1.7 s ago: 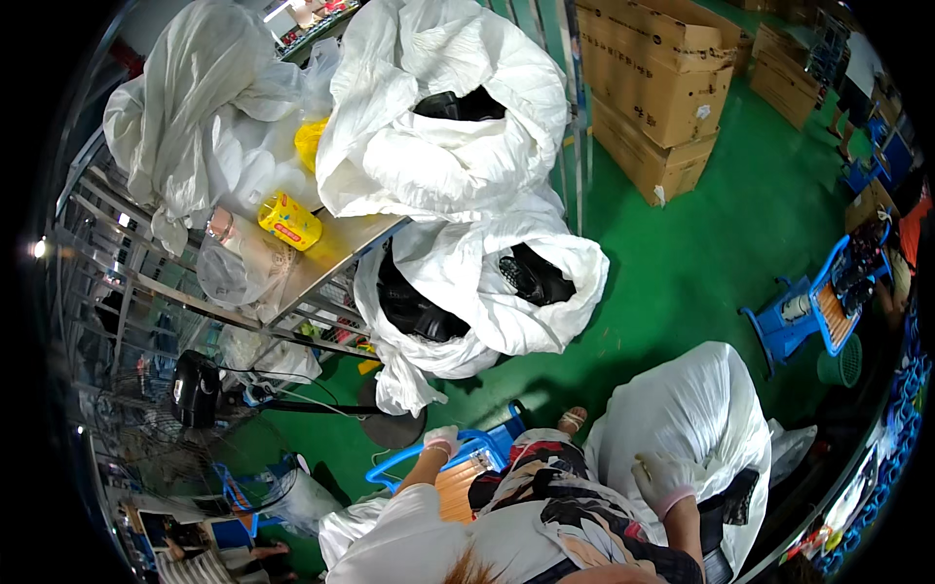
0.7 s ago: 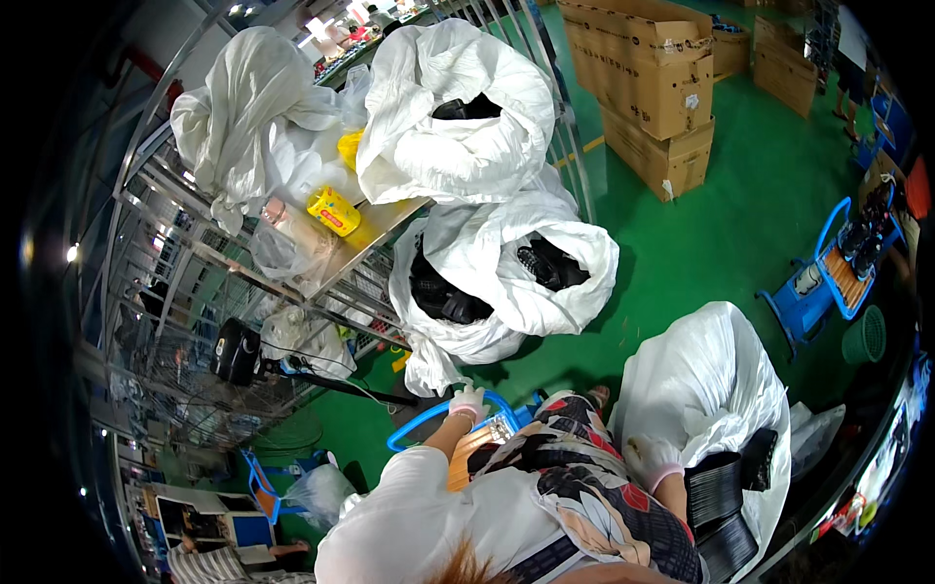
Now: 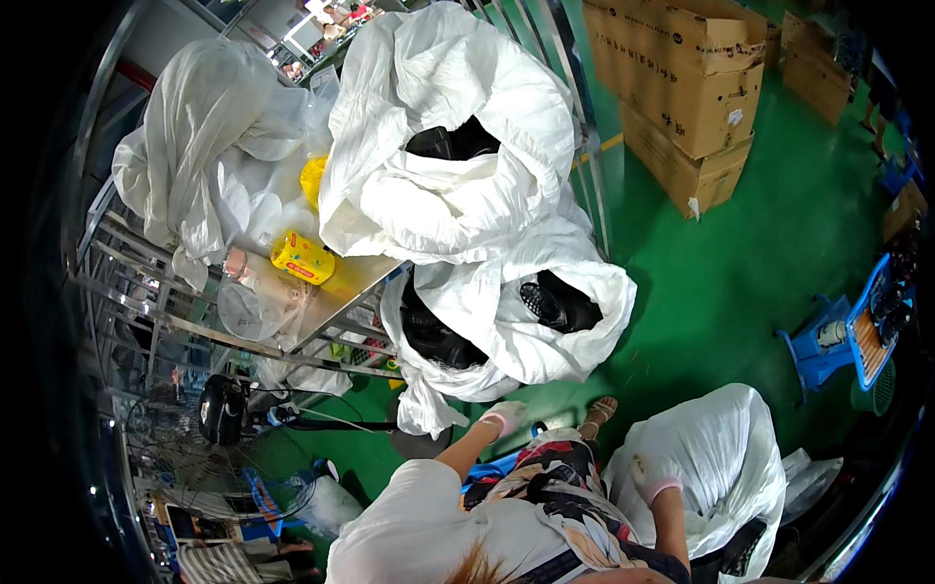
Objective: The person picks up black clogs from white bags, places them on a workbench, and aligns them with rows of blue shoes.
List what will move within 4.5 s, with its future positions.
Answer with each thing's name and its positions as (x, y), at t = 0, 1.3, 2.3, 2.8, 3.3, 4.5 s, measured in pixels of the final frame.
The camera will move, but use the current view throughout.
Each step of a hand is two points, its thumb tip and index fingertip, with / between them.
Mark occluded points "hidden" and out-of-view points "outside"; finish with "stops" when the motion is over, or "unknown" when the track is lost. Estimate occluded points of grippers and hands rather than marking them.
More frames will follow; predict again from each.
stack of black clogs: (560, 302) (560, 302) (535, 313) (543, 310) (558, 306) (560, 389)
left hand: (526, 416)/(524, 408) (547, 300)/(559, 286) (581, 336)/(592, 332) (575, 333)/(583, 334) (560, 324)/(581, 318) (518, 349)/(567, 335)
right hand: (633, 462)/(637, 462) (610, 433)/(613, 436) (594, 440)/(595, 440) (597, 442)/(598, 442) (598, 439)/(598, 439) (629, 502)/(629, 499)

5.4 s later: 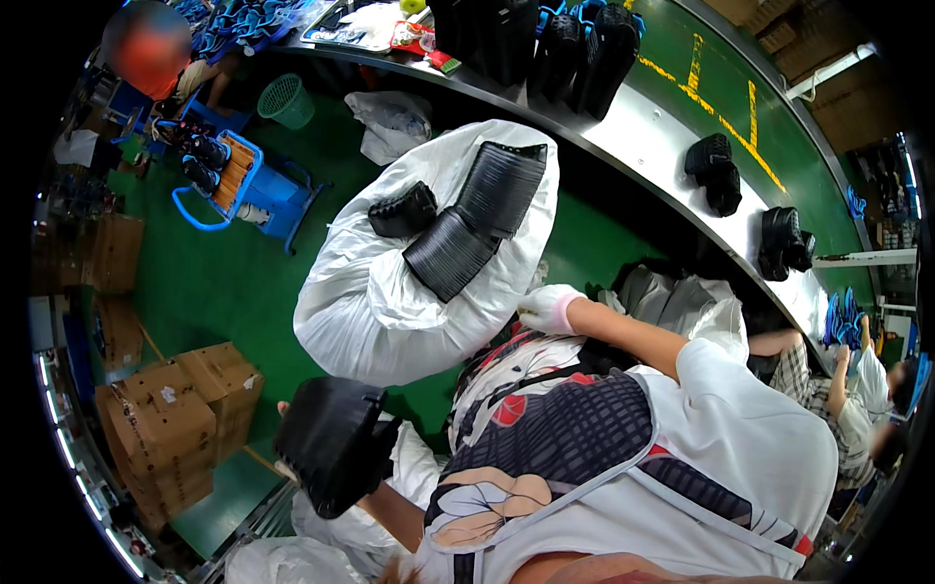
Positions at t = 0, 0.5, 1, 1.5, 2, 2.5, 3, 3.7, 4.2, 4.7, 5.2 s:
stack of black clogs: (336, 442) (402, 328) (477, 179) (567, 22) (582, 7) (568, 22) (551, 39) (551, 31) (573, 24) (573, 24) hidden
left hand: (327, 436)/(289, 409) (334, 314)/(361, 268) (391, 126)/(426, 100) outside outside outside/(581, 5) (563, 11)/(562, 4) (556, 1)/(549, 9) outside (560, 6)/outside (674, 54)/(675, 42)

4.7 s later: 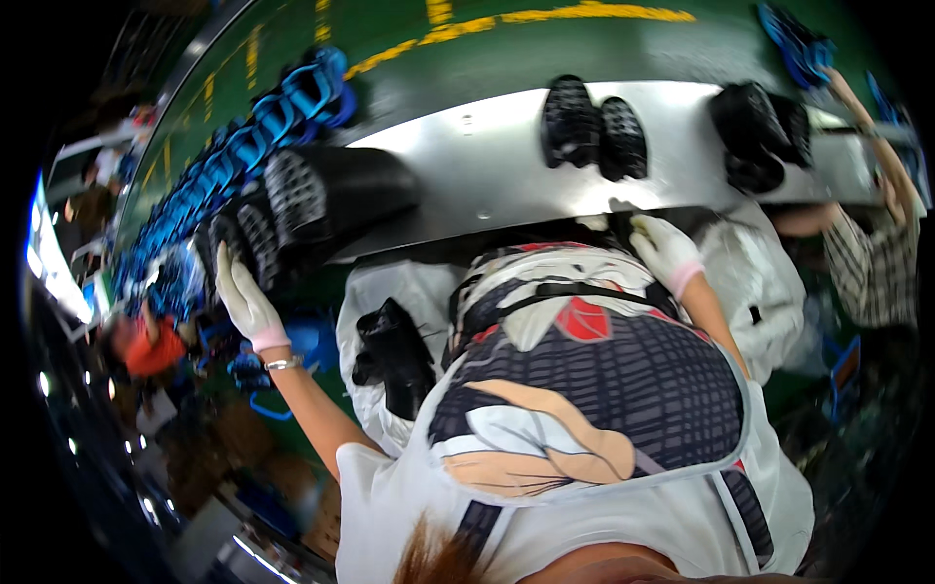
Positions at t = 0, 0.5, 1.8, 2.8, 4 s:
left hand: (237, 259)/(225, 242) (302, 234)/(286, 208) (694, 321)/(672, 331) (756, 399)/(741, 399) (626, 427)/(626, 409)
right hand: (638, 238)/(640, 222) (672, 311)/(675, 310) (701, 377)/(708, 343) (649, 516)/(658, 504) outside

